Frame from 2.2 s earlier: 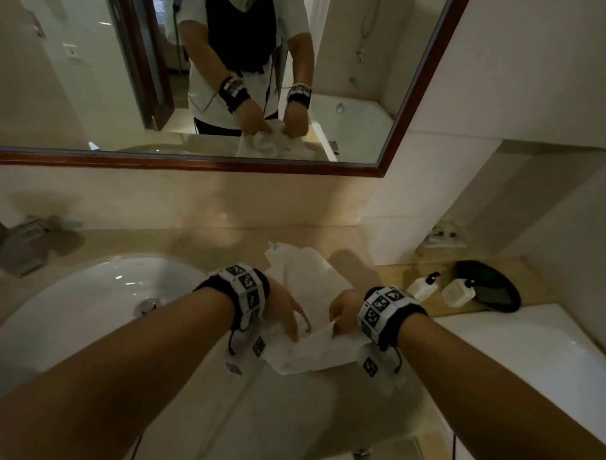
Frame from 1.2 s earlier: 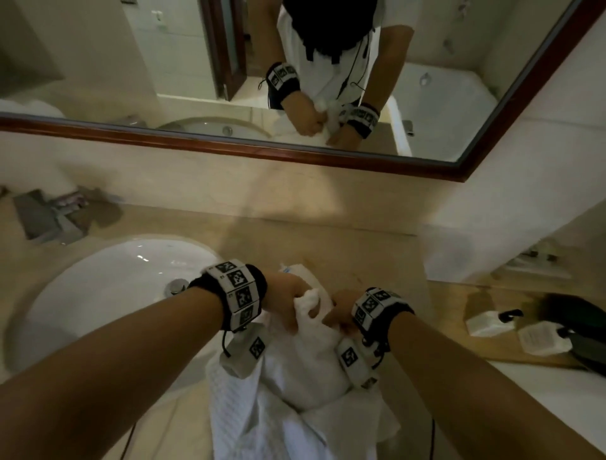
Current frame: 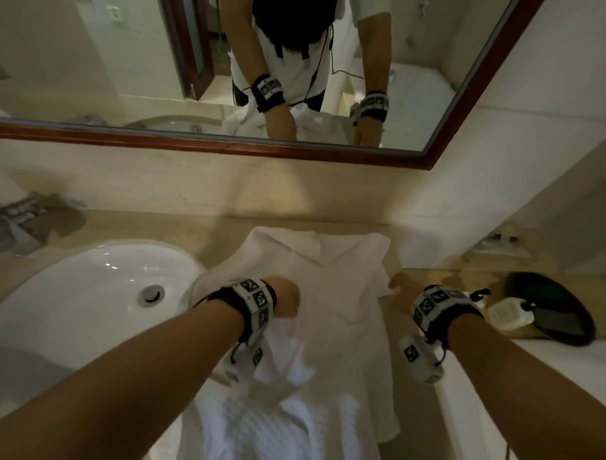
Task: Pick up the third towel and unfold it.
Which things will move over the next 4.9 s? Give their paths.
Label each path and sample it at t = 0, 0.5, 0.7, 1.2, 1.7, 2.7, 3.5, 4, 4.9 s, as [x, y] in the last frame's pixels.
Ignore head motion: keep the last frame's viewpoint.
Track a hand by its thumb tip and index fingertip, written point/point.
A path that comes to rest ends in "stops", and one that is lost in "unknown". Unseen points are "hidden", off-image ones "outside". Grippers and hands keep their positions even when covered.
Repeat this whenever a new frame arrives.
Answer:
white textured towel: [303, 346] [314, 335] [304, 316] [304, 317] [309, 343] [317, 421] outside outside outside
left hand: [292, 315]/[293, 307] [302, 261]/[305, 250] [273, 201]/[263, 195] [269, 277]/[278, 241] [274, 315]/[277, 256] outside/[181, 438] outside outside outside
right hand: [393, 309]/[390, 296] [372, 283]/[375, 272] [447, 213]/[452, 208] [329, 307]/[327, 267] [345, 304]/[343, 272] outside outside outside outside

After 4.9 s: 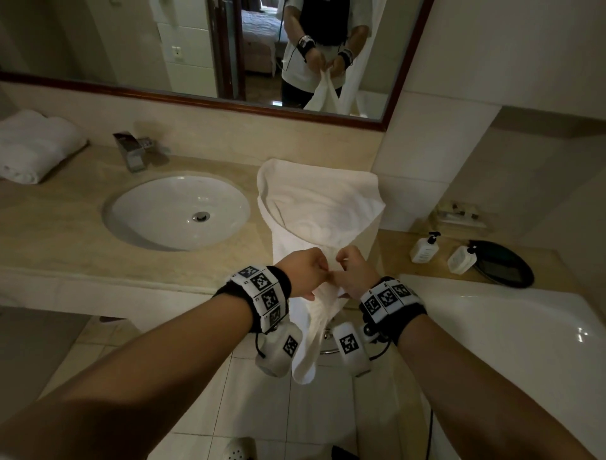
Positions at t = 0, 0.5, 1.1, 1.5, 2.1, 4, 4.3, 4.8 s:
white textured towel: [317, 237] [317, 239] [324, 239] [302, 210] [299, 190] hidden hidden outside
left hand: [325, 271]/[328, 272] [338, 275]/[333, 269] [309, 220]/[324, 228] [283, 149]/[263, 137] [295, 141]/[299, 142] unknown
right hand: [324, 275]/[335, 260] [338, 295]/[317, 278] [347, 300]/[348, 294] [432, 179]/[426, 176] [334, 202]/[342, 197] unknown

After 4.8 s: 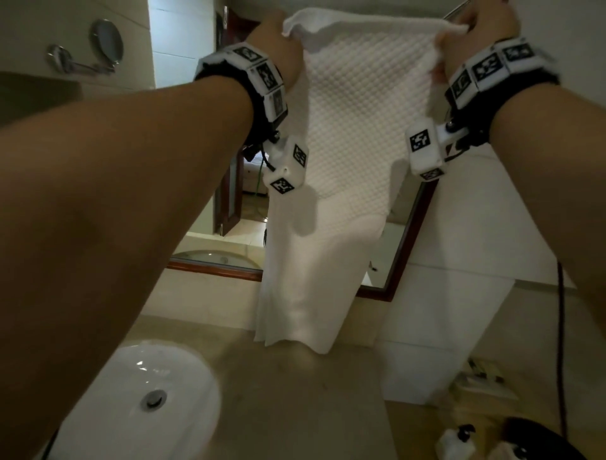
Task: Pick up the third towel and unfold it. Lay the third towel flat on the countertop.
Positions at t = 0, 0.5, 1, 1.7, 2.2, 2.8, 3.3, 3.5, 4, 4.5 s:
white textured towel: [341, 175] [340, 238] [340, 208] [320, 300] outside outside outside outside [291, 430] [290, 435]
right hand: [428, 37]/[438, 36] [468, 50]/[468, 55] [456, 39]/[459, 49] [441, 184]/[443, 190] outside outside [335, 439]/[338, 431] [331, 430]/[326, 419] [323, 378]/[329, 371] [314, 408]/[324, 395]

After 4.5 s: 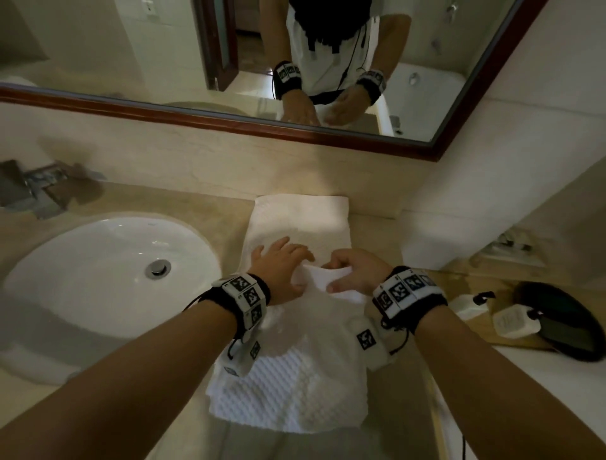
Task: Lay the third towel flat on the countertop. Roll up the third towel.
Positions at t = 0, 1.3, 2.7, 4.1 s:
white textured towel: [298, 313] [264, 434] [264, 420] [280, 380]
left hand: [305, 285]/[312, 257] outside outside outside/[267, 449]
right hand: [326, 288]/[339, 276] outside outside outside/[323, 458]

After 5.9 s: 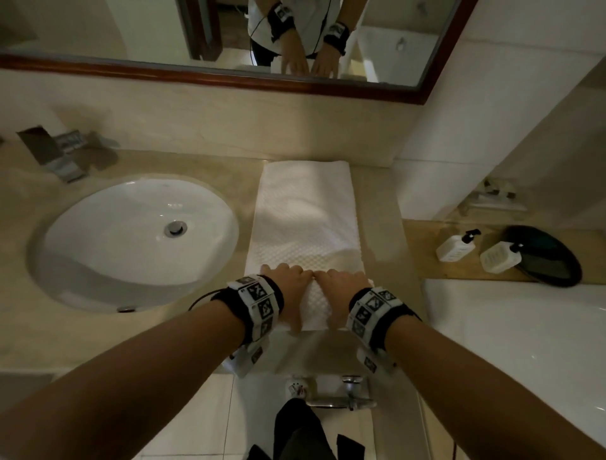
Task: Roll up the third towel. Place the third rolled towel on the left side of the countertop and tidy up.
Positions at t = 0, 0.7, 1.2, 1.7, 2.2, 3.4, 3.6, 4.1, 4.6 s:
white textured towel: [306, 247] [307, 226] [310, 215] [310, 217] [314, 217] [318, 247] [324, 243] [314, 232] [286, 235]
left hand: [301, 330]/[310, 275] [321, 285]/[309, 240] [308, 260]/[305, 251] [309, 260]/[313, 243] [315, 250]/[316, 213] [320, 252]/[316, 244] [323, 246]/[316, 235] [320, 222]/[311, 189] [284, 214]/[251, 224]
right hand: [324, 325]/[314, 273] [318, 287]/[309, 244] [317, 266]/[314, 229] [319, 261]/[313, 244] [319, 255]/[319, 213] [318, 260]/[319, 221] [319, 256]/[321, 227] [312, 240]/[326, 234] [287, 241]/[295, 249]

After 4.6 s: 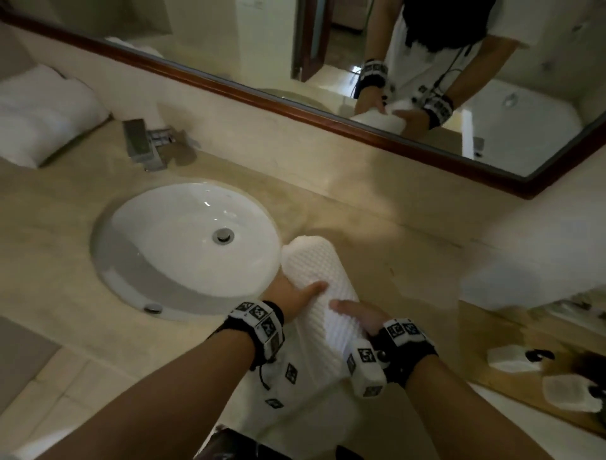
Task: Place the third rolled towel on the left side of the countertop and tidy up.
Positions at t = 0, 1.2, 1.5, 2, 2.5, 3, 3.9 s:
white textured towel: [324, 299] [39, 143] [66, 115] [62, 121] [74, 130] [64, 126] [62, 129]
left hand: [330, 277]/[293, 267] [29, 159]/[49, 142] [59, 125]/[65, 118] [55, 122]/[77, 117] [32, 109]/[25, 82] [39, 118]/[50, 99] [30, 108]/[42, 92]
right hand: [323, 307]/[329, 311] [30, 131]/[91, 167] [55, 110]/[107, 148] [72, 118]/[104, 139] [53, 127]/[117, 143] [43, 120]/[107, 138] [47, 123]/[83, 108]

